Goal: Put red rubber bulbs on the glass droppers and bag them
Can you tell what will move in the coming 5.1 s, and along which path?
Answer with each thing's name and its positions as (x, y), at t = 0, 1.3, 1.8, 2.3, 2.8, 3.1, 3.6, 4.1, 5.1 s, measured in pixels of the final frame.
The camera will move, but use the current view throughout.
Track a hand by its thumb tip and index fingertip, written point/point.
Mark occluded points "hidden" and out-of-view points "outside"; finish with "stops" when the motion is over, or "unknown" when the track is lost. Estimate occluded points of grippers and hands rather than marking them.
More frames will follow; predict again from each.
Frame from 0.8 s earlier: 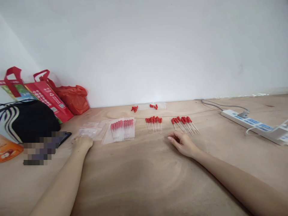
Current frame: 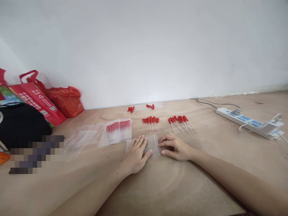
clear zip bag: (144, 146) (157, 149) stops
glass dropper with red bulb: hidden hidden (179, 131) (167, 138) (158, 149) (157, 152) stops
glass dropper with red bulb: hidden hidden hidden hidden hidden hidden hidden (181, 130) (159, 150)
left hand: (151, 151)/(147, 139) (151, 159)/(153, 151) (149, 161)/(153, 151) (148, 160)/(150, 144) (149, 159)/(151, 145) (149, 160)/(146, 153) (149, 161)/(149, 153) (149, 161)/(151, 150) (148, 160)/(151, 146)
right hand: (163, 154)/(158, 148) (170, 123)/(170, 120) (179, 122)/(182, 112) (174, 131)/(173, 129) (166, 146)/(163, 146) (174, 125)/(173, 125) (172, 119)/(172, 120) (185, 119)/(186, 118) (167, 145)/(169, 151)

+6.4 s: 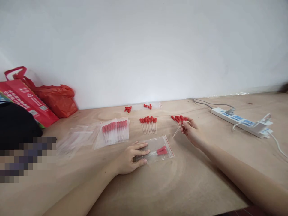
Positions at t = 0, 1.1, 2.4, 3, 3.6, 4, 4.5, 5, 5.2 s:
glass dropper with red bulb: (179, 129) (155, 148) stops
glass dropper with red bulb: hidden hidden hidden (178, 131) (157, 144) (155, 146) stops
left hand: (147, 162)/(151, 153) (146, 161)/(149, 143) (146, 163)/(151, 149) (146, 161)/(151, 148) (146, 161)/(149, 144) (146, 161)/(149, 144) (147, 162)/(151, 147) stops
right hand: (182, 121)/(184, 121) (164, 147)/(164, 149) (169, 120)/(169, 119) (179, 127)/(183, 124) (163, 140)/(164, 139) (160, 141)/(159, 145) (174, 122)/(174, 121) (182, 115)/(182, 116) (179, 124)/(183, 123)

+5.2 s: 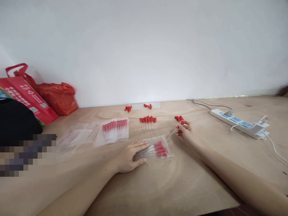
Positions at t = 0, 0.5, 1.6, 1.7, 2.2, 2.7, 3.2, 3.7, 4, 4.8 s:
clear zip bag: (153, 149) (153, 148) (153, 148) (153, 148) (152, 147) (152, 149) (151, 150) (131, 130) (130, 128) (130, 128)
glass dropper with red bulb: (176, 130) (162, 137) (161, 138) (161, 138) (153, 143) hidden hidden hidden hidden hidden
right hand: (178, 124)/(182, 123) (168, 133)/(172, 132) (165, 138)/(168, 136) (165, 139)/(167, 137) (160, 136)/(159, 138) (159, 138)/(161, 143) (158, 143)/(158, 142) (159, 139)/(157, 137) (159, 140)/(157, 138) (160, 142)/(158, 141)

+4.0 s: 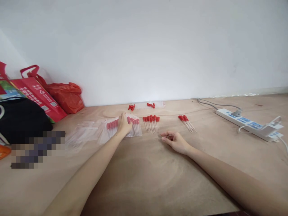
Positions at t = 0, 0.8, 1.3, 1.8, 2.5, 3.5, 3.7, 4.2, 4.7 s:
clear zip bag: hidden (86, 132) (153, 142) (153, 143) (154, 143) (157, 145) stops
left hand: (132, 122)/(127, 113) (83, 136)/(83, 138) (156, 148)/(156, 140) (157, 152)/(156, 140) (156, 153)/(158, 140) (150, 155)/(154, 144) stops
right hand: (162, 139)/(160, 137) (163, 141)/(161, 140) (169, 141)/(169, 145) (169, 148)/(168, 145) (170, 158)/(163, 148) (180, 122)/(182, 122) (182, 120)/(185, 121) (176, 121)/(176, 124) (162, 119)/(164, 124)

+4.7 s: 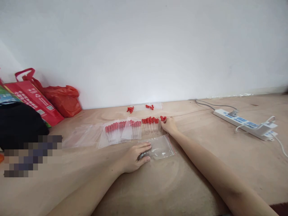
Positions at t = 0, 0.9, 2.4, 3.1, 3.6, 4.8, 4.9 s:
glass dropper with red bulb: hidden (177, 133) (159, 150) stops
glass dropper with red bulb: hidden (192, 132) (207, 148) (205, 147) (181, 139) (157, 147) (157, 147)
right hand: (161, 121)/(163, 126) (174, 132)/(177, 128) (166, 148)/(168, 150) (201, 149)/(202, 147) (184, 139)/(183, 141) (163, 143)/(164, 146) (165, 142)/(163, 146)

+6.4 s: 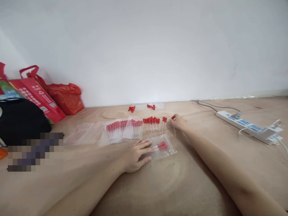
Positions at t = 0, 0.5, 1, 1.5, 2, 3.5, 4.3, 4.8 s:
glass dropper with red bulb: (174, 127) (174, 131) (161, 140) (155, 143) stops
glass dropper with red bulb: (165, 124) (165, 124) (165, 124) (165, 124) (166, 124) (166, 140) (156, 145) (156, 145)
glass dropper with red bulb: (162, 124) (162, 124) (162, 124) (162, 124) (162, 124) (162, 124) (163, 123) (176, 128)
right hand: (171, 120)/(172, 120) (180, 124)/(181, 125) (166, 140)/(165, 138) (168, 131)/(167, 132) (167, 118)/(168, 119) (170, 137)/(172, 137) (164, 118)/(166, 119) (177, 118)/(178, 117)

